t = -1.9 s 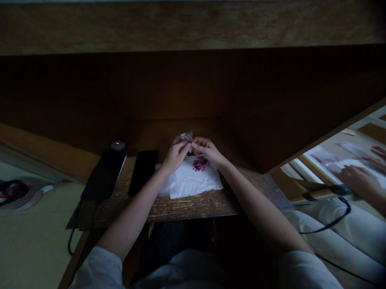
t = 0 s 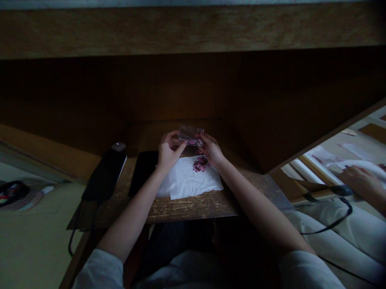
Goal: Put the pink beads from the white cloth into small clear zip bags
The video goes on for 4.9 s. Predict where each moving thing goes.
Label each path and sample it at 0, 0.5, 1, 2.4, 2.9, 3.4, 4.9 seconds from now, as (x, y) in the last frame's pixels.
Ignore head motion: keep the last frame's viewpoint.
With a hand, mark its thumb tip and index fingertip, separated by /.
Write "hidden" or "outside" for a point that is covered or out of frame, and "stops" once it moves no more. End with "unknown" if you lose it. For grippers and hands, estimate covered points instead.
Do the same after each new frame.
small clear zip bag: (191, 136) (193, 140) (195, 142) (192, 140) (188, 139) (168, 131) (165, 163)
left hand: (186, 142)/(181, 134) (190, 147)/(192, 144) (193, 149)/(194, 142) (187, 143)/(187, 132) (184, 142)/(183, 133) (171, 135)/(167, 128) (171, 167)/(166, 151)
right hand: (200, 133)/(196, 137) (202, 133)/(198, 138) (202, 134)/(201, 140) (199, 135)/(205, 142) (201, 134)/(207, 142) (184, 152)/(196, 158) (195, 137)/(193, 146)

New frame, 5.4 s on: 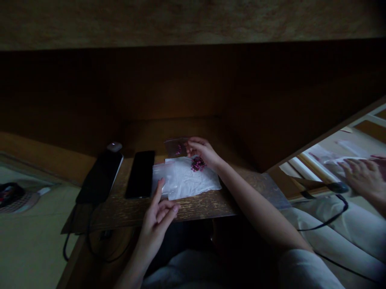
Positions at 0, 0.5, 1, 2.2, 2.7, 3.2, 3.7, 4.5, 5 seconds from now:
small clear zip bag: hidden hidden hidden (190, 147) (186, 132) (185, 137) (186, 141) (182, 140) (183, 139)
left hand: (176, 204)/(161, 181) (166, 201)/(155, 178) (175, 134)/(173, 128) (187, 150)/(189, 151) (175, 133)/(175, 136) (174, 131)/(177, 137) (189, 144)/(186, 145) (186, 144)/(184, 140) (183, 144)/(184, 144)
right hand: (187, 143)/(186, 147) (170, 182)/(166, 174) (171, 181)/(166, 174) (197, 144)/(194, 143) (196, 136)/(194, 135) (194, 139)/(193, 142) (189, 146)/(191, 149) stops

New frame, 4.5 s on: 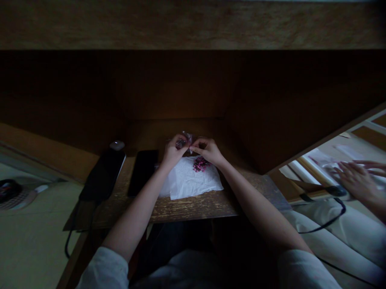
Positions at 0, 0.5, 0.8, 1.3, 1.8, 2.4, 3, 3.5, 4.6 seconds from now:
small clear zip bag: (185, 140) (186, 139) (183, 139) (186, 137) (192, 137) (196, 141) (194, 142) (194, 143) (184, 147)
left hand: (189, 144)/(187, 140) (186, 144)/(187, 144) (181, 142)/(182, 143) (178, 139)/(179, 135) (183, 140)/(182, 134) (196, 150)/(195, 137) (186, 142)/(190, 140) (188, 144)/(190, 142) (179, 135)/(183, 139)
right hand: (190, 148)/(193, 150) (190, 146)/(193, 150) (194, 144)/(196, 146) (198, 139)/(195, 138) (196, 137)/(191, 137) (204, 134)/(199, 136) (199, 136)/(198, 141) (199, 135)/(198, 141) (205, 131)/(209, 140)

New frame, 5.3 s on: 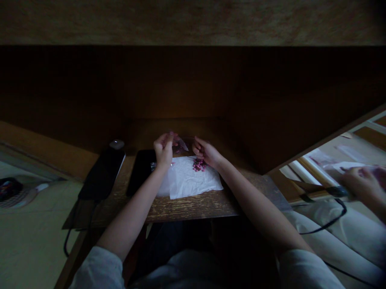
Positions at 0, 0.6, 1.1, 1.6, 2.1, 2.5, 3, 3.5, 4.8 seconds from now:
small clear zip bag: (180, 144) (180, 144) (179, 144) (178, 143) (173, 133) (155, 121) (163, 176) (163, 171) (165, 173)
left hand: (172, 131)/(177, 136) (172, 131)/(177, 136) (172, 131)/(177, 136) (171, 132)/(176, 135) (165, 130)/(169, 126) (157, 129)/(156, 117) (178, 195)/(167, 173) (183, 193)/(169, 167) (173, 194)/(177, 189)
right hand: (195, 138)/(200, 148) (197, 136)/(200, 147) (201, 132)/(196, 146) (208, 128)/(192, 136) (193, 155)/(189, 151) (195, 154)/(189, 152) (201, 158)/(198, 156) (188, 153)/(186, 153) (172, 170)/(169, 158)

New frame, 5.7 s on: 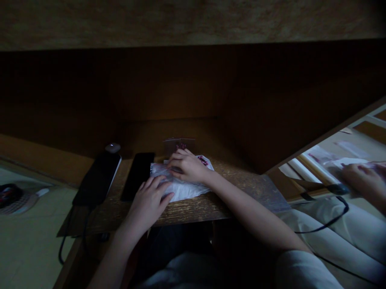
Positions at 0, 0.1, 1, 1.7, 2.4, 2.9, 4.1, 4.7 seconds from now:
small clear zip bag: (160, 173) (159, 173) (156, 185) stops
small clear zip bag: hidden hidden (176, 149) (168, 141) (170, 142) (173, 145) (175, 148) (172, 142)
left hand: (171, 192)/(173, 185) (171, 192)/(173, 186) (179, 154)/(180, 149) (163, 137)/(164, 137) (166, 136)/(158, 132) (179, 149)/(171, 133) (174, 149)/(172, 138) (172, 140)/(163, 132)
right hand: (170, 172)/(167, 168) (169, 174)/(166, 170) (169, 187)/(167, 183) (173, 161)/(173, 160) (182, 146)/(181, 148) (180, 150)/(183, 154) (183, 149)/(185, 154) (185, 144)/(181, 141)

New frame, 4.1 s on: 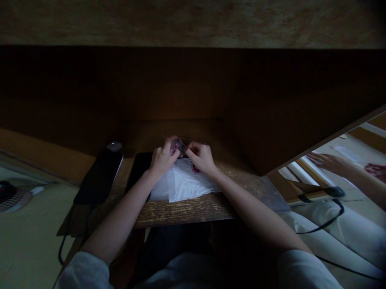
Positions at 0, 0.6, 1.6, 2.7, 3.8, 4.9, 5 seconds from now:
small clear zip bag: (179, 148) (176, 142) (187, 141) (183, 142) (164, 171) (162, 184) (162, 184)
left hand: (177, 149)/(175, 138) (176, 140)/(167, 132) (183, 150)/(181, 138) (173, 144)/(176, 143) (179, 185)/(176, 176) (178, 159)/(179, 161) (177, 159)/(179, 161)
right hand: (186, 149)/(188, 154) (188, 144)/(184, 141) (198, 138)/(191, 137) (194, 136)/(200, 145) (190, 152)/(196, 162) (205, 156)/(205, 156) (205, 158)/(205, 159)

